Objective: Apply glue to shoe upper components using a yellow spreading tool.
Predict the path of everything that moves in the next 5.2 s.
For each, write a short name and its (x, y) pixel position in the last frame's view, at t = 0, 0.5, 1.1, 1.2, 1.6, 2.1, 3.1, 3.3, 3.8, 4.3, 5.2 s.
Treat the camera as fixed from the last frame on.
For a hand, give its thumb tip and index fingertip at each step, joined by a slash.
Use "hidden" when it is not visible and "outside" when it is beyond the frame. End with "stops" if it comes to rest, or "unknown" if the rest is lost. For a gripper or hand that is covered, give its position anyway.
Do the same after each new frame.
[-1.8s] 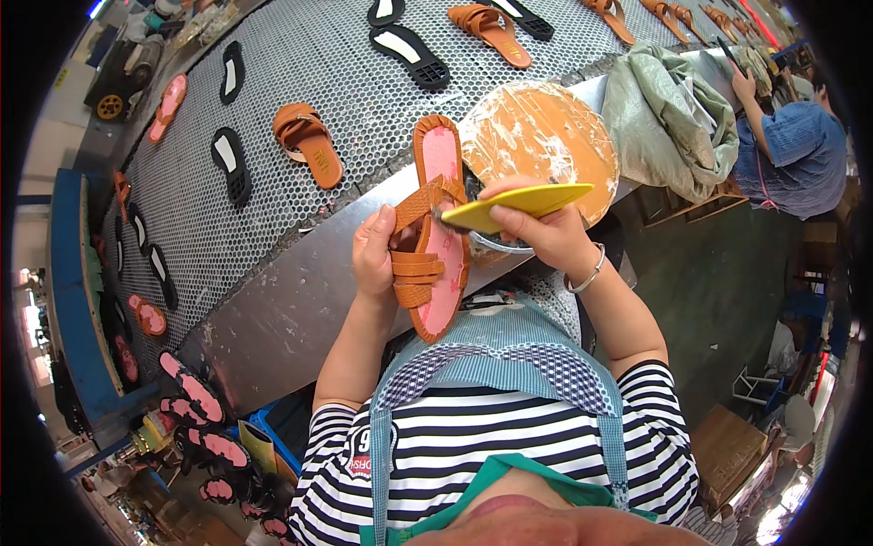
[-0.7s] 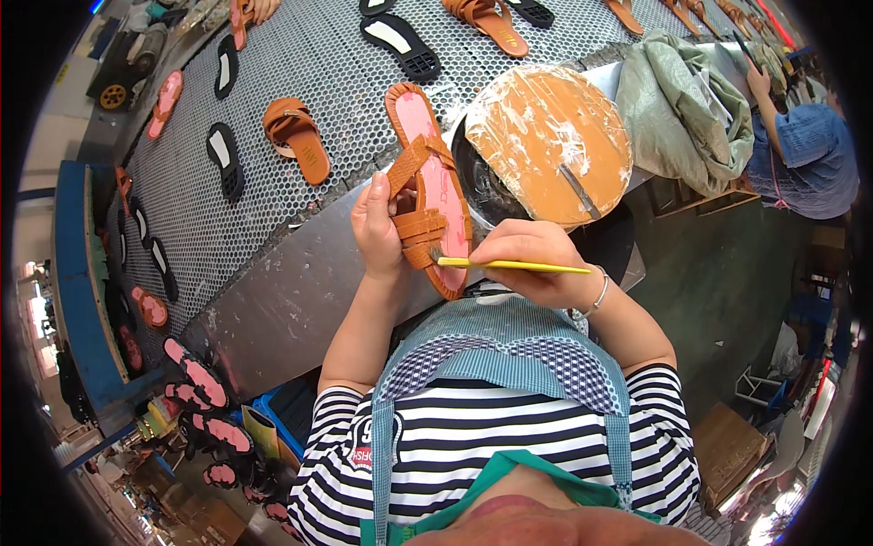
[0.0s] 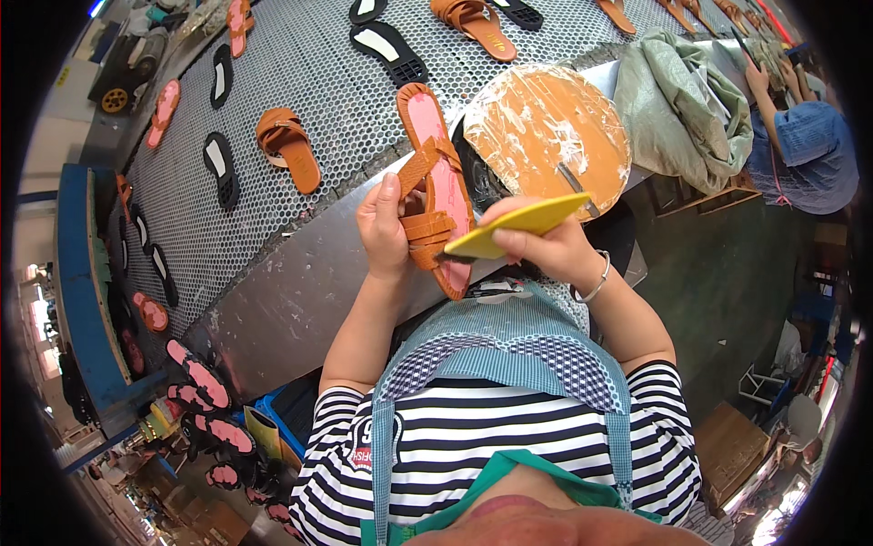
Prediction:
yellow glue spreading brush: (516, 227) (514, 251) (534, 222) (527, 217) (531, 244) (545, 237) (545, 178) (558, 181) (587, 116) (587, 134) (601, 179)
brown sandal upper with pink underside: (432, 191) (434, 187) (442, 189) (449, 191) (437, 175) (442, 173) (467, 191) (463, 192) (492, 193) (384, 182) (180, 241)
left hand: (384, 177)/(418, 180) (385, 171)/(417, 172) (393, 177)/(424, 182) (401, 179)/(429, 189) (403, 156)/(428, 169) (406, 156)/(429, 168) (415, 177)/(437, 202) (416, 182)/(433, 207) (464, 194)/(458, 210) (354, 180)/(366, 178) (162, 263)/(165, 266)
right hand: (497, 243)/(484, 227) (492, 255)/(481, 238) (511, 232)/(501, 214) (506, 222)/(495, 205) (507, 251)/(492, 234) (524, 239)/(508, 225) (523, 183)/(518, 162) (537, 187)/(528, 167) (573, 115)/(565, 97) (572, 140)/(564, 123) (588, 178)/(585, 165)

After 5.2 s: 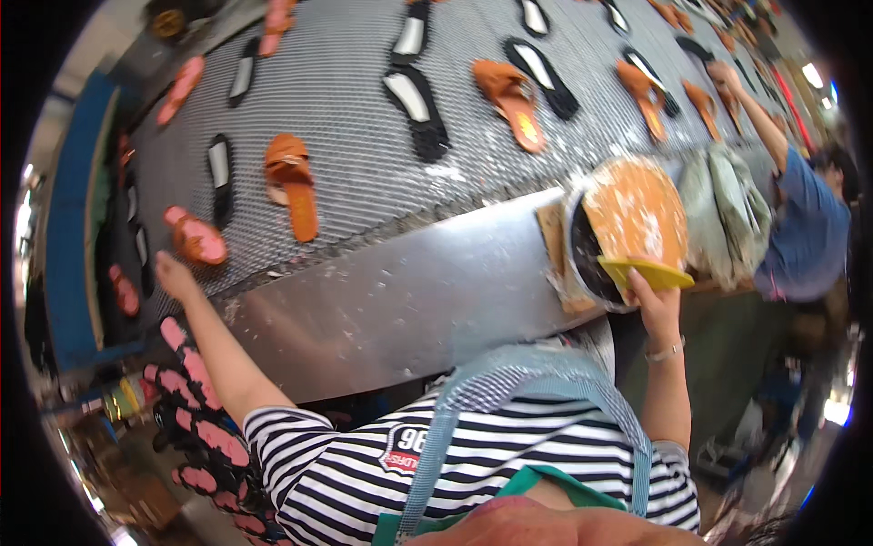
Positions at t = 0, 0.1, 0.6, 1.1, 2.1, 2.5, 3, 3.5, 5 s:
yellow glue spreading brush: (644, 276) (646, 279) (647, 275) (659, 280) (663, 291) (654, 322) (665, 314) (638, 347) (661, 264)
brown sandal upper with pink underside: (292, 184) (292, 184) (285, 164) (528, 244) (645, 274) (654, 258) (661, 243) (655, 226) (598, 247)
left hand: (168, 240)/(170, 242) (188, 216)/(189, 215) (295, 162)/(259, 163) (431, 218)/(468, 205) (565, 235)/(600, 236) (566, 218)/(600, 224) (578, 199)/(596, 196) (584, 186)/(579, 169) (514, 247)/(521, 246)
right hand: (634, 273)/(632, 259) (633, 275)/(632, 261) (636, 276)/(631, 263) (651, 278)/(645, 261) (649, 288)/(655, 272) (636, 317)/(647, 303) (647, 311)/(657, 298) (635, 342)/(632, 332) (658, 267)/(657, 255)

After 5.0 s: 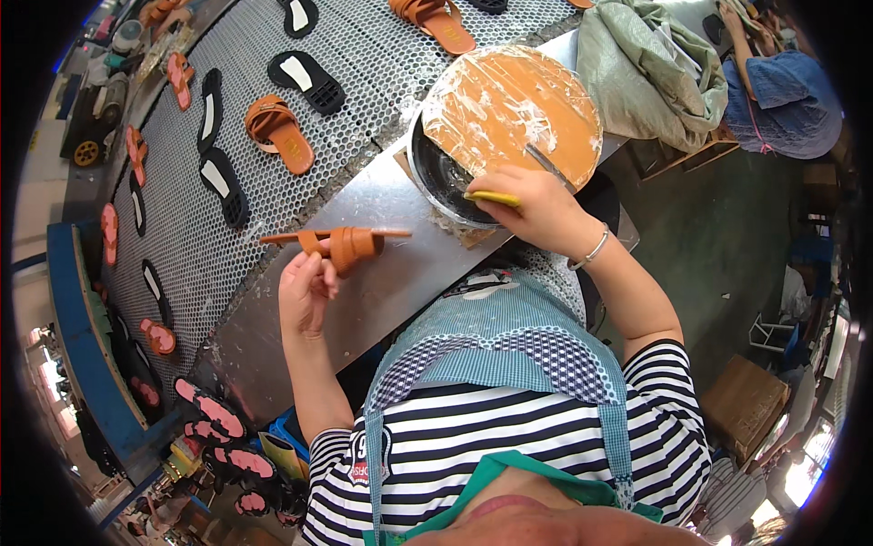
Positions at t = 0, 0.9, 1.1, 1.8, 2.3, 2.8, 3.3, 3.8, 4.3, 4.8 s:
yellow glue spreading brush: (492, 198) (517, 165) (506, 180) (505, 244) (518, 241) (530, 221) (540, 123) (510, 145) (554, 147) (528, 166)
brown sandal upper with pink underside: (337, 243) (417, 213) (423, 211) (409, 181) (410, 168) (417, 164) (435, 172) (386, 196) (192, 272) (187, 255)
left hand: (311, 258)/(331, 246) (370, 201)/(386, 226) (378, 199)/(395, 222) (367, 174)/(388, 193) (365, 158)/(389, 162) (377, 161)/(394, 183) (409, 182)/(421, 182) (381, 192)/(389, 194) (181, 279)/(189, 277) (210, 199)/(210, 199)
right hand: (487, 203)/(479, 189) (494, 174)/(480, 154) (487, 188)/(473, 169) (482, 246)/(467, 231) (495, 250)/(477, 236) (509, 225)/(487, 211) (515, 134)/(507, 112) (498, 154)/(487, 138) (543, 150)/(537, 136) (523, 172)/(516, 159)

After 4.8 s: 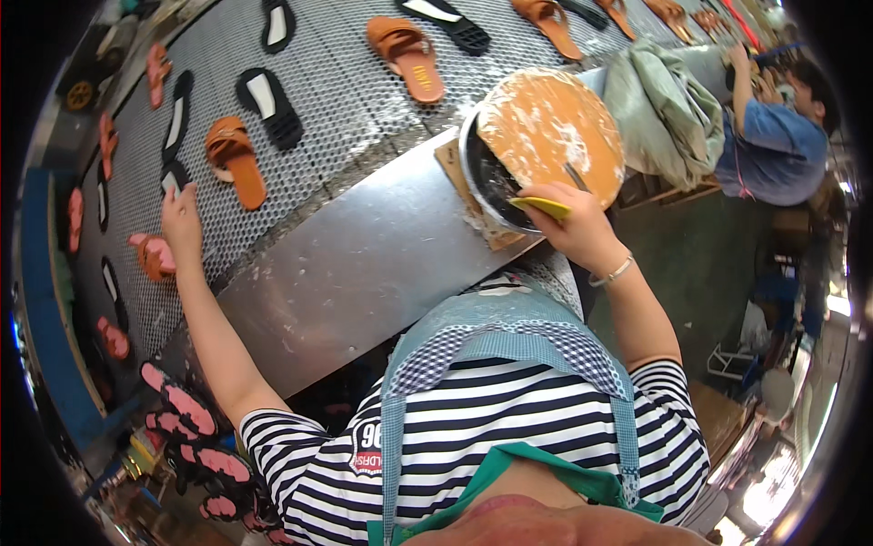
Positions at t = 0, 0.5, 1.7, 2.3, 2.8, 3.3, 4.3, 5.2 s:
yellow glue spreading brush: (540, 207) (566, 206) (591, 213) (562, 262) (581, 224) (557, 277) (609, 142) (593, 175)
brown sandal upper with pink underside: (235, 160) (232, 165) (523, 213) (511, 180) (505, 159) (500, 143) (547, 185) (460, 167)
left hand: (191, 188)/(191, 186) (240, 152)/(210, 160) (443, 199)/(507, 195) (438, 176)/(490, 169) (434, 151)/(474, 144) (430, 136)/(459, 132) (480, 190)/(491, 176) (380, 186)/(395, 205)
right hand: (534, 213)/(530, 198) (557, 208)/(549, 196) (571, 206)/(573, 187) (546, 257)/(540, 242) (557, 228)/(560, 209) (559, 272)/(546, 264) (603, 134)/(593, 121) (587, 176)/(574, 170)

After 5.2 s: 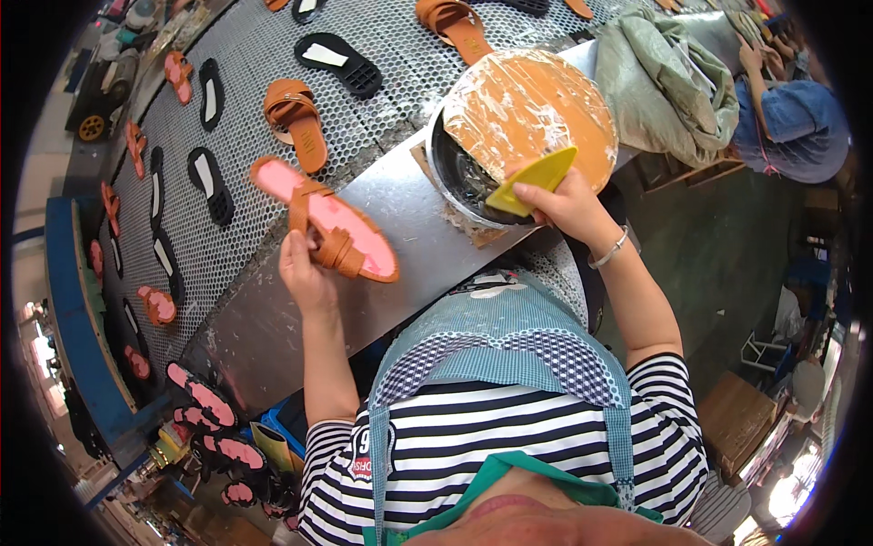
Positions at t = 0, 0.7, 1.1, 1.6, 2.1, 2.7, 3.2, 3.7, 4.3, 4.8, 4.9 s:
yellow glue spreading brush: (532, 182) (520, 165) (533, 198) (515, 218) (515, 241) (527, 270) (543, 172) (547, 134) (575, 137) (562, 170) (553, 175)
brown sandal upper with pink underside: (325, 222) (442, 204) (439, 192) (446, 177) (447, 162) (437, 146) (466, 168) (458, 200) (167, 256) (175, 281) (177, 256)
left hand: (295, 230)/(313, 245) (387, 187)/(407, 203) (389, 175)/(408, 191) (393, 164)/(412, 178) (390, 150)/(410, 163) (384, 139)/(399, 159) (426, 167)/(436, 181) (455, 185)/(454, 190) (161, 269)/(169, 264) (162, 291)/(169, 288) (162, 274)/(165, 273)
right hand: (519, 187)/(510, 178) (500, 172)/(488, 149) (505, 209)/(493, 187) (493, 228)/(483, 205) (497, 245)/(485, 229) (521, 269)/(499, 258) (522, 185)/(510, 167) (526, 141)/(518, 123) (565, 135)/(559, 123) (549, 175)/(545, 161) (544, 176)/(541, 163)

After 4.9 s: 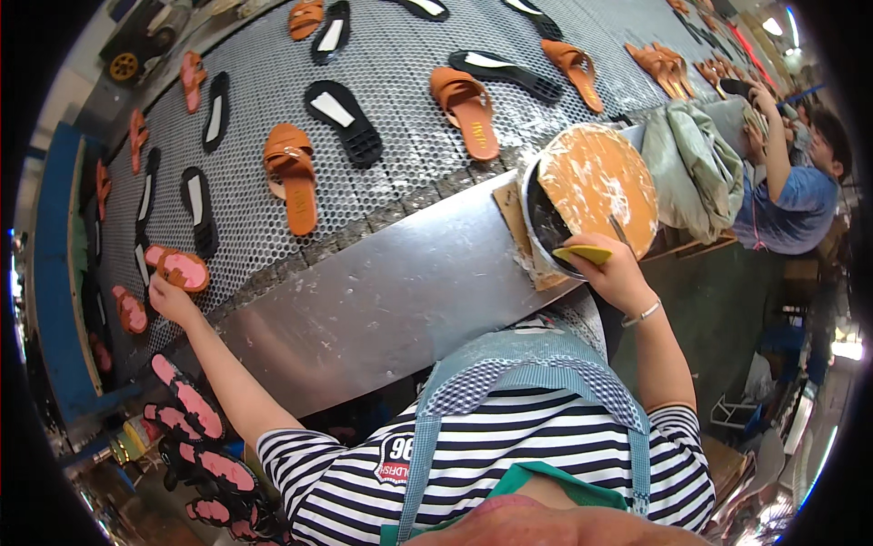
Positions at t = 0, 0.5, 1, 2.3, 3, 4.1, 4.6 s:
yellow glue spreading brush: (582, 254) (601, 246) (618, 251) (630, 274) (625, 290) (650, 234) (650, 191)
brown sandal upper with pink underside: (177, 269) (200, 279) stops
brown sandal upper with pink underside: (291, 176) (281, 180) (350, 204) (572, 223) (559, 200) (592, 207) (598, 229)
left hand: (155, 280)/(157, 279) (302, 179)/(264, 169) (300, 208)/(316, 188) (512, 207)/(550, 205) (504, 181)/(531, 177) (550, 202)/(556, 194) (560, 223)/(560, 225)
right hand: (574, 254)/(573, 241) (594, 245)/(586, 233) (610, 252)/(599, 242) (611, 271)/(617, 253) (607, 288)/(611, 270) (635, 236)/(637, 218) (646, 186)/(637, 172)

